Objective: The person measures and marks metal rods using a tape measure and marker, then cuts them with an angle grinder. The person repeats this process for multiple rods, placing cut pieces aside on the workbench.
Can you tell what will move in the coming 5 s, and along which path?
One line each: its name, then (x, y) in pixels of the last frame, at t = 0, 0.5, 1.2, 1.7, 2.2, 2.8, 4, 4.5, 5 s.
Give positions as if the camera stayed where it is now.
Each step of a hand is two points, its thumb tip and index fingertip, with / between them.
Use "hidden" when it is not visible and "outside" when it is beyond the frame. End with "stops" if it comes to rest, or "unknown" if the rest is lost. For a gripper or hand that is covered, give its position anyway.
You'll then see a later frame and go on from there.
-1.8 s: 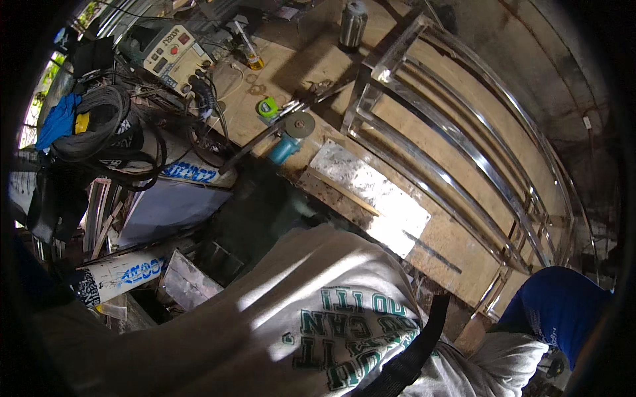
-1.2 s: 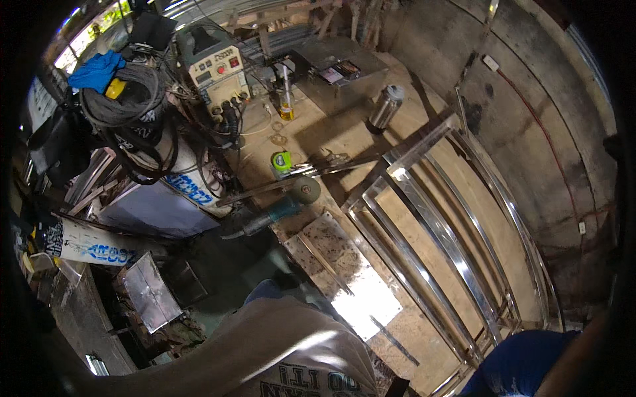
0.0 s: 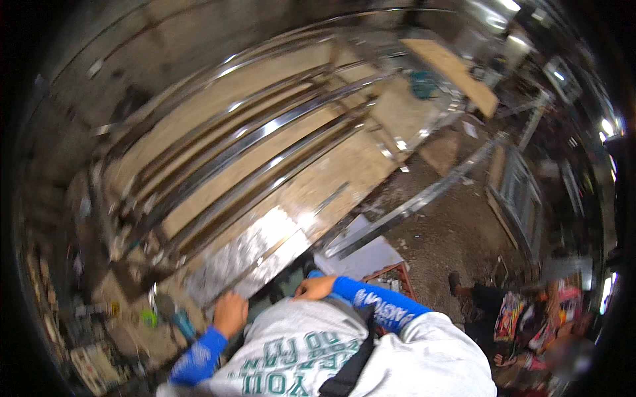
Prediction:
green tape measure: (150, 318) (150, 318) (150, 318) (155, 311) (141, 317) (238, 319) (330, 243) (340, 236) (303, 206)
long flat metal strip: (284, 240) (284, 240) (270, 258) (275, 259) (261, 260) (255, 263) (262, 259) stops
left hand: (250, 307)/(246, 306) (274, 302)/(269, 306) (195, 331)/(188, 332) (165, 318)/(148, 306) (152, 316)/(132, 316) (242, 327)/(228, 308) (245, 284)/(235, 277) (244, 272)/(236, 265) (238, 280)/(237, 285)
right hand: (295, 303)/(302, 302) (312, 274)/(313, 269) (272, 281)/(269, 277) (263, 306)/(260, 302) (220, 311)/(213, 300) (236, 323)/(237, 318) (328, 240)/(324, 245) (335, 233)/(330, 236) (300, 214)/(292, 205)

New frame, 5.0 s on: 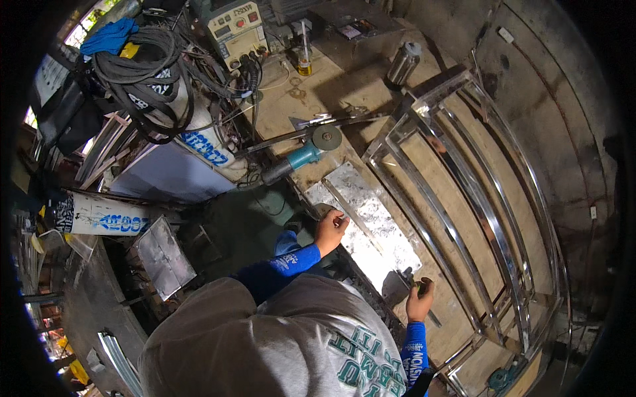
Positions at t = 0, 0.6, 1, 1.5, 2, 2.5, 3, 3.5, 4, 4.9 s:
green tape measure: (421, 289) (418, 269) stops
long flat metal strip: (384, 252) (384, 252) (384, 252) (384, 252) (384, 252) (384, 252) (388, 257) (410, 236) (440, 353) (392, 259)
triangular metal set square: (302, 124) (302, 124) (302, 124) (304, 130) (307, 114) (312, 125) (320, 142) (295, 160) (301, 168) (412, 292)
white marker pen: (318, 120) (318, 120) (318, 120) (321, 123) (320, 114) (347, 127) hidden hidden hidden (414, 313)
left hand: (348, 220)/(342, 216) (300, 137)/(299, 135) (304, 133)/(303, 130) (300, 139)/(301, 133) (307, 116)/(309, 114) (329, 137)/(334, 135) (307, 103)/(319, 83) (311, 138)/(314, 153) (305, 153)/(306, 177) (388, 273)/(394, 266)
right hand: (413, 285)/(421, 277) (395, 272)/(402, 262) (372, 248)/(376, 240) (350, 236)/(351, 230) (349, 218)/(350, 215) (368, 164)/(350, 160) (357, 235)/(366, 227) (401, 246)/(410, 236) (481, 385)/(473, 390) (386, 295)/(392, 294)

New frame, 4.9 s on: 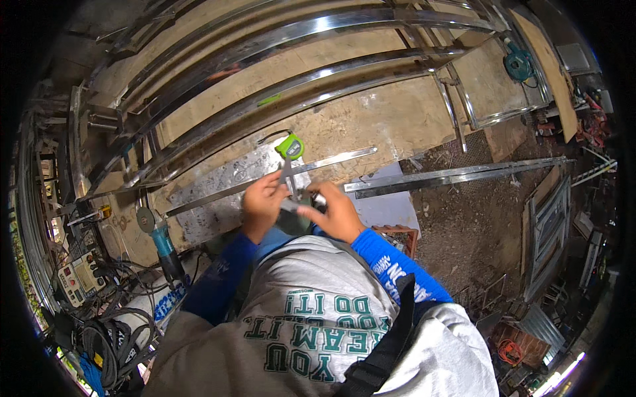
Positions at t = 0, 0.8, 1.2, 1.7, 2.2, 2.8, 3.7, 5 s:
long flat metal strip: (270, 178) (291, 175) (298, 170) (296, 170) (294, 171) (295, 172) (293, 171) (322, 177)
triangular metal set square: (290, 194) (353, 153) (349, 150) (351, 148) (352, 149) (353, 148) (351, 148) (348, 156)
white marker pen: (320, 200) (387, 181) (417, 179) (417, 156) (403, 151) (381, 162) (373, 165) (385, 180)
left hand: (285, 187)/(283, 173) (344, 173)/(344, 151) (340, 168)/(340, 150) (341, 168)/(342, 150) (342, 167)/(343, 150) (343, 167)/(345, 150) (343, 167)/(342, 150) (338, 173)/(339, 156)
right hand: (305, 204)/(311, 192) (373, 177)/(370, 186) (417, 178)/(407, 171) (415, 157)/(409, 151) (401, 154)/(394, 151) (374, 158)/(375, 151) (365, 159)/(361, 165) (385, 171)/(374, 176)

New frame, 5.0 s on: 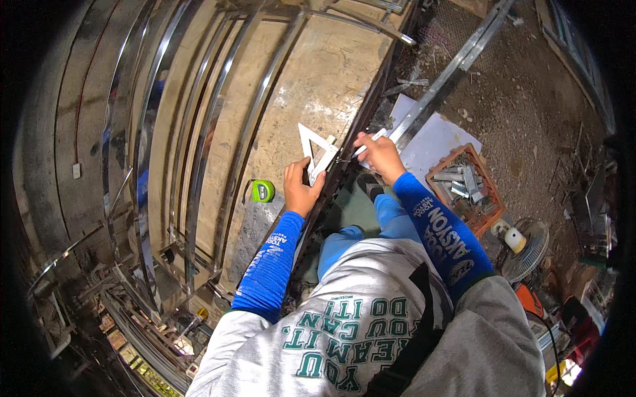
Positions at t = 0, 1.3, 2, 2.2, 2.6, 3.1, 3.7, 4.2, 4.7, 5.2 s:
white marker pen: (369, 143) (376, 140) (365, 136) (364, 136) (351, 141) (348, 141) (354, 156) (348, 161) (349, 162) (355, 157)
left hand: (322, 173)/(310, 160) (321, 172)/(311, 164) (322, 173)/(313, 163) (323, 172)/(313, 163) (323, 172)/(313, 164) (324, 171)/(314, 163) (324, 173)/(313, 164) (307, 190)/(304, 173) (306, 186)/(304, 183) (321, 178)/(309, 166)
right hand: (359, 136)/(355, 148) (367, 138)/(367, 135) (357, 136)/(357, 133) (355, 136)/(356, 133) (345, 143)/(345, 136) (342, 144)/(343, 137) (344, 148)/(346, 153) (332, 154)/(338, 158) (333, 155)/(339, 161) (345, 145)/(344, 158)

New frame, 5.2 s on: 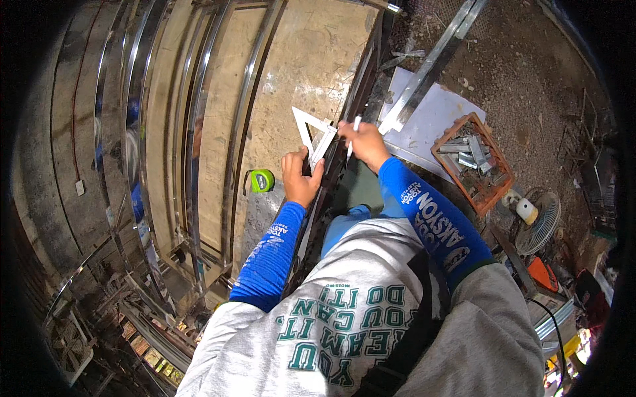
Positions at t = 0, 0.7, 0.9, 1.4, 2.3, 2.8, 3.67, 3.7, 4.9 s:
white marker pen: (354, 136) (371, 111) (366, 112) (344, 125) (347, 148) (349, 150) (373, 119) (375, 116) (359, 117)
left hand: (321, 161)/(307, 149) (319, 160)/(307, 146) (320, 160)/(307, 147) (320, 161)/(308, 147) (320, 160)/(305, 144) (303, 173)/(297, 169) (324, 156)/(310, 142) stops
right hand: (341, 124)/(342, 137) (362, 106)/(360, 105) (357, 110)/(355, 106) (339, 126)/(335, 117) (331, 134)/(340, 142) (331, 138)/(339, 148) (384, 96)/(365, 118) (385, 95)/(367, 114) (352, 113)/(349, 107)

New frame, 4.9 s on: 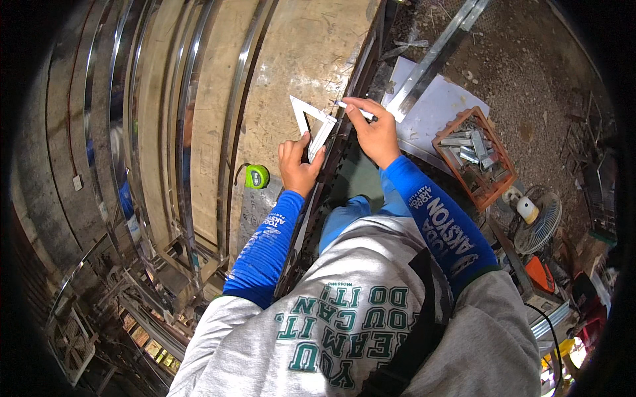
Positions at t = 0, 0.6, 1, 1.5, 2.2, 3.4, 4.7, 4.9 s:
long flat metal strip: (307, 161) (307, 158) (307, 159) (308, 159) (303, 160) (286, 191) (251, 255) (251, 255)
triangular metal set square: (313, 125) (314, 124) (314, 125) (314, 124) (314, 130) (281, 192) hidden hidden
white marker pen: (357, 111) (349, 116) (346, 117) (364, 125) (350, 141) (326, 159) (224, 295) (235, 293)
left hand: (321, 149)/(308, 134) (322, 150)/(309, 134) (322, 150)/(309, 134) (322, 150)/(309, 134) (303, 167)/(295, 163) (267, 193)/(270, 191) (263, 291)/(259, 285) (259, 295)/(256, 289)
right hand: (349, 107)/(346, 101) (341, 115)/(338, 108) (340, 116)/(336, 109) (351, 117)/(354, 119) (331, 130)/(336, 138) (304, 153)/(310, 157) (188, 285)/(210, 286) (198, 293)/(217, 292)

